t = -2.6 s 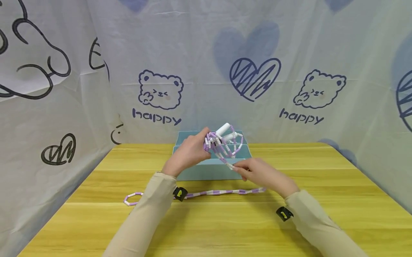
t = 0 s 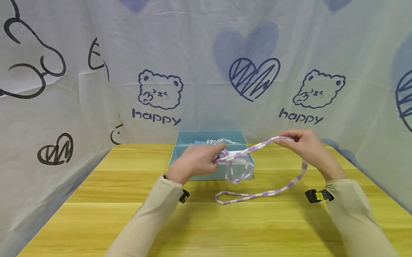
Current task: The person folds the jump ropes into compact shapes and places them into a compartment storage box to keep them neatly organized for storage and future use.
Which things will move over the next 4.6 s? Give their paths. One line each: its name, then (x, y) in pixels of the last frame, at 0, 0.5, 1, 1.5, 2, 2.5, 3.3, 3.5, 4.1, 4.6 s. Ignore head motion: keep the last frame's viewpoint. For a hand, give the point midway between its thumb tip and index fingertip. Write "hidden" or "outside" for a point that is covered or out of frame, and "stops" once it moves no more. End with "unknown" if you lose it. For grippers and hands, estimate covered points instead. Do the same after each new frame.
purple and white beaded jump rope: (233, 160) (233, 168) (234, 170) (231, 162) (229, 149) (222, 142) (220, 146) (221, 147) (225, 159) (230, 168)
left hand: (216, 158) (222, 161) (232, 158) (227, 156) (224, 148) (218, 142) (218, 147) (220, 149) (224, 158) (225, 170)
right hand: (271, 140) (269, 131) (264, 137) (258, 143) (251, 153) (238, 170) (229, 180) (225, 183) (229, 166) (227, 155)

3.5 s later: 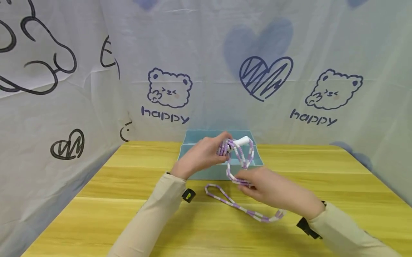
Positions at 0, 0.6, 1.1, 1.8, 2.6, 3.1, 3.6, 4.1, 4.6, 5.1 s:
purple and white beaded jump rope: (230, 148) (233, 160) (239, 169) (241, 165) (234, 169) (233, 169) (232, 157) (229, 151) (228, 151) (226, 155)
left hand: (228, 150) (232, 159) (233, 171) (239, 157) (231, 166) (232, 168) (230, 157) (226, 149) (225, 149) (222, 150)
right hand: (234, 184) (238, 167) (236, 156) (244, 147) (243, 151) (249, 159) (251, 171) (239, 178) (238, 189) (236, 173)

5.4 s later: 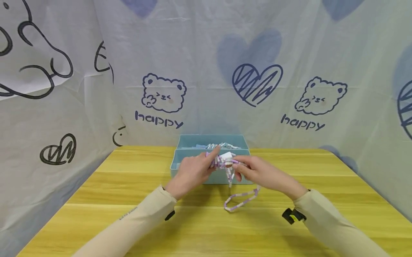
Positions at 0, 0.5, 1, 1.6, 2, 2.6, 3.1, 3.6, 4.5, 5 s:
purple and white beaded jump rope: (222, 162) (226, 169) (227, 172) (224, 170) (226, 168) (224, 160) (223, 152) (220, 153) (231, 172) (233, 174)
left hand: (217, 156) (220, 165) (227, 171) (221, 169) (223, 166) (223, 158) (220, 151) (216, 151) (227, 170) (231, 170)
right hand: (231, 168) (233, 153) (232, 152) (239, 152) (244, 157) (246, 173) (239, 181) (236, 176) (238, 146) (235, 153)

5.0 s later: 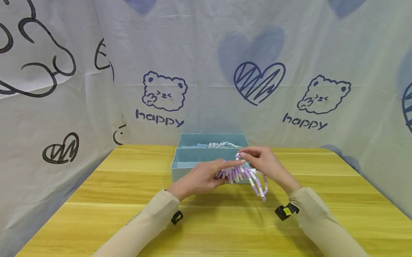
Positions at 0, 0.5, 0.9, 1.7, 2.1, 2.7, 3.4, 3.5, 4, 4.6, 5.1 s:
purple and white beaded jump rope: (234, 173) (226, 160) (218, 153) (222, 151) (221, 152) (222, 151) (220, 150) (220, 152) (216, 152) (216, 157) (215, 153)
left hand: (233, 169) (226, 156) (216, 148) (220, 150) (221, 154) (220, 154) (216, 155) (217, 155) (216, 151) (214, 146) (213, 145)
right hand: (236, 153) (241, 152) (238, 149) (239, 146) (247, 139) (244, 144) (253, 145) (252, 146) (229, 163) (217, 167) (212, 172)

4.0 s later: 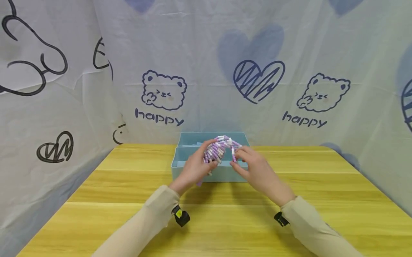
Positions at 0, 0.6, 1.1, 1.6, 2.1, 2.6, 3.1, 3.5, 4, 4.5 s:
purple and white beaded jump rope: (216, 151) (216, 155) (215, 152) (211, 147) (209, 147) (214, 146) (217, 145) (222, 152) (222, 160) hidden
left hand: (216, 150) (214, 145) (213, 144) (209, 140) (206, 139) (213, 138) (216, 143) (219, 150) (217, 158) unknown
right hand: (229, 162) (217, 165) (212, 171) (218, 162) (237, 143) stops

